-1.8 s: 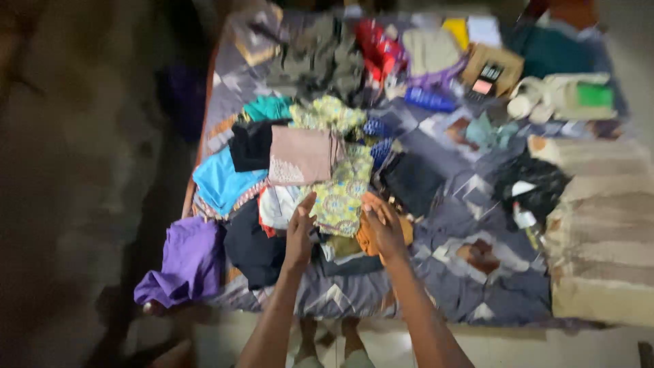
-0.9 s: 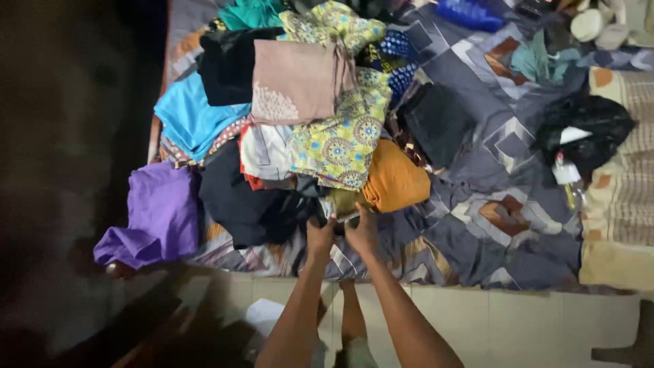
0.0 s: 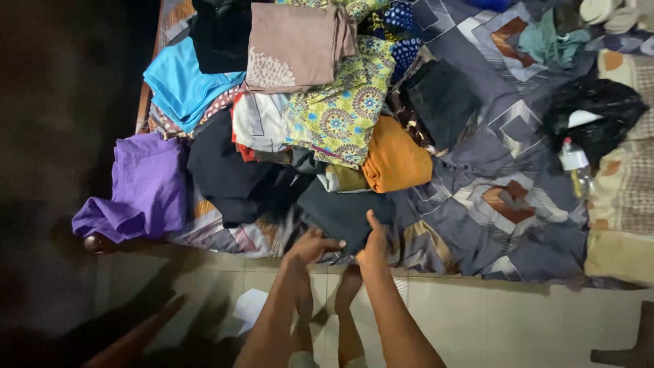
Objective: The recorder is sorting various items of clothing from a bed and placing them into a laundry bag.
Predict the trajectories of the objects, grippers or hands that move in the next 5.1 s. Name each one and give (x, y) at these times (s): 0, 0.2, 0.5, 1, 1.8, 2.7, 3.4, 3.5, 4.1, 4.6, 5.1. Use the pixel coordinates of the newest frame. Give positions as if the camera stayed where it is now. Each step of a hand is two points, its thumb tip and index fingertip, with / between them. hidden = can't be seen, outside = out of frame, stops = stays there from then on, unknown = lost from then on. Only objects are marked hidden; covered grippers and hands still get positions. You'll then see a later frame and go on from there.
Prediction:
folded dark grey-green garment: (344, 212) (344, 223) (344, 230) (372, 222) (360, 218) stops
navy garment with white trim: (240, 179) (240, 179) (240, 179) (240, 179) (240, 179) (253, 162) (311, 154) (299, 157) (266, 165) (283, 211) (283, 211)
small pink garment: hidden hidden hidden hidden hidden (223, 157) (212, 148) (216, 151) (225, 182) (194, 188) hidden
left hand: (341, 242)/(339, 235) (319, 239)/(328, 241) (264, 247)/(299, 224) (357, 233)/(338, 218) (234, 177)/(215, 170) (246, 189)/(229, 166) (247, 196)/(233, 174) (241, 193)/(231, 175) (216, 170)/(223, 170) (202, 103)/(184, 94) (276, 59)/(262, 59)
right hand: (371, 211)/(364, 210) (371, 225)/(362, 219) (381, 234)/(373, 225) (396, 219)/(420, 199) (279, 190)/(305, 179) (268, 170)/(290, 169) (296, 163)/(314, 157) (275, 162)/(296, 149) (224, 179)/(221, 152) (228, 98)/(245, 75) (320, 52)/(361, 32)

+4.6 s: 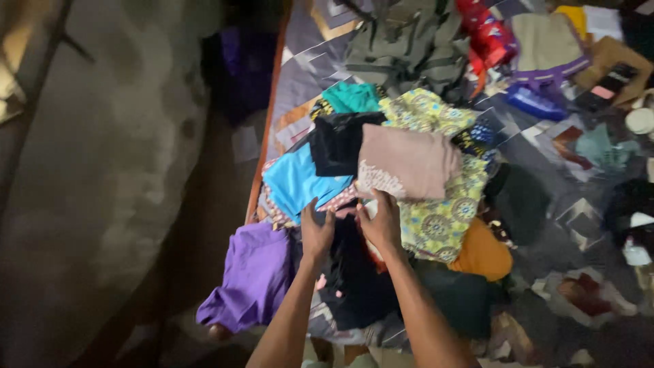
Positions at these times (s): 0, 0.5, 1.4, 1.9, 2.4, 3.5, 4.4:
folded dusty-pink top with white print: (407, 162) (404, 161) (416, 249) outside outside outside outside
left hand: (332, 208)/(312, 198) (381, 166)/(364, 162) (403, 270)/(400, 241) outside outside outside outside
right hand: (358, 208)/(372, 190) (422, 165)/(457, 152) (504, 255)/(460, 234) outside outside outside outside

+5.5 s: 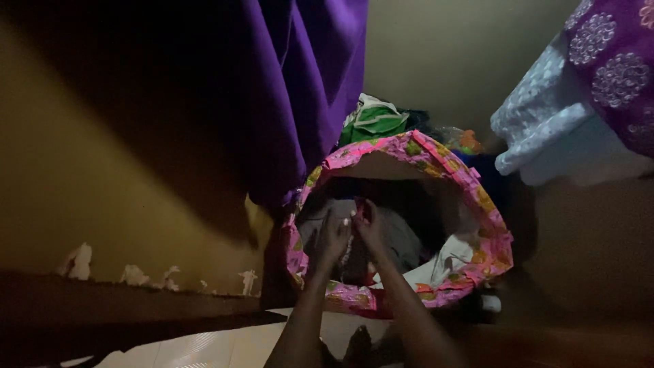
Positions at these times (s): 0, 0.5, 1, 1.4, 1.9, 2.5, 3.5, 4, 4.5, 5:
left hand: (348, 222)/(347, 236) (331, 260)/(334, 245) outside/(215, 355) outside outside outside outside outside outside outside
right hand: (354, 213)/(365, 199) (363, 250)/(364, 234) (264, 355)/(261, 317) outside outside outside outside outside outside outside

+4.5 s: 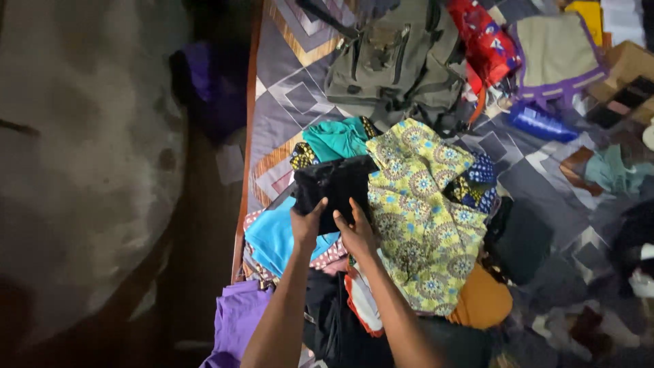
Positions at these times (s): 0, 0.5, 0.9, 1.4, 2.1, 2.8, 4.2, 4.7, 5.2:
folded black velvet garment: (332, 192) (322, 209) (321, 277) outside outside outside outside outside outside
left hand: (323, 201)/(304, 203) (308, 231)/(306, 205) (286, 346)/(274, 299) outside outside outside outside outside outside
right hand: (334, 213)/(351, 197) (365, 213)/(347, 212) (385, 282)/(362, 255) outside outside outside outside outside outside

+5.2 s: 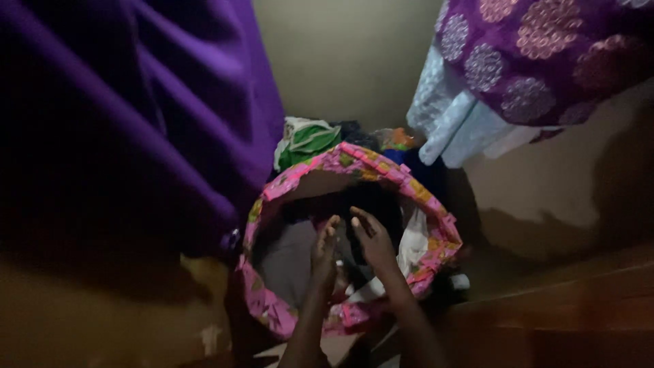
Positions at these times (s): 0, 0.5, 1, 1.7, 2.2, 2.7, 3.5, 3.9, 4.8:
left hand: (332, 232)/(336, 220) (301, 310)/(311, 277) outside unknown
right hand: (354, 220)/(352, 209) (340, 298)/(337, 276) outside outside unknown

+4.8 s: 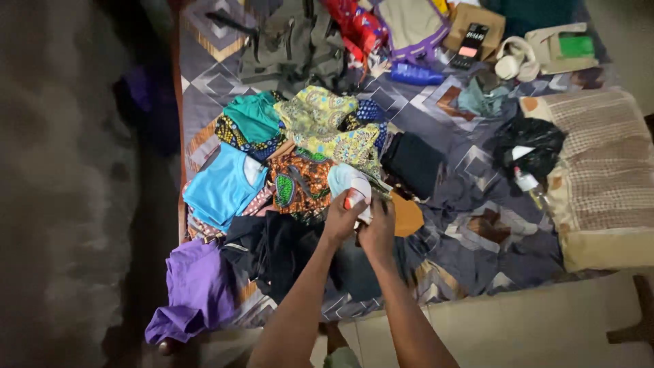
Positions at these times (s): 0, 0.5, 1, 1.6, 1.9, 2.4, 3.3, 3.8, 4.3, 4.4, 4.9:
white, red and pale blue garment: (350, 191) (365, 251) outside outside outside outside outside outside outside outside outside
left hand: (365, 202)/(363, 195) (363, 265)/(361, 243) outside/(248, 353) outside outside outside outside outside outside outside outside
right hand: (360, 219)/(374, 191) (383, 259)/(387, 241) outside/(335, 350) outside outside outside outside outside outside outside outside

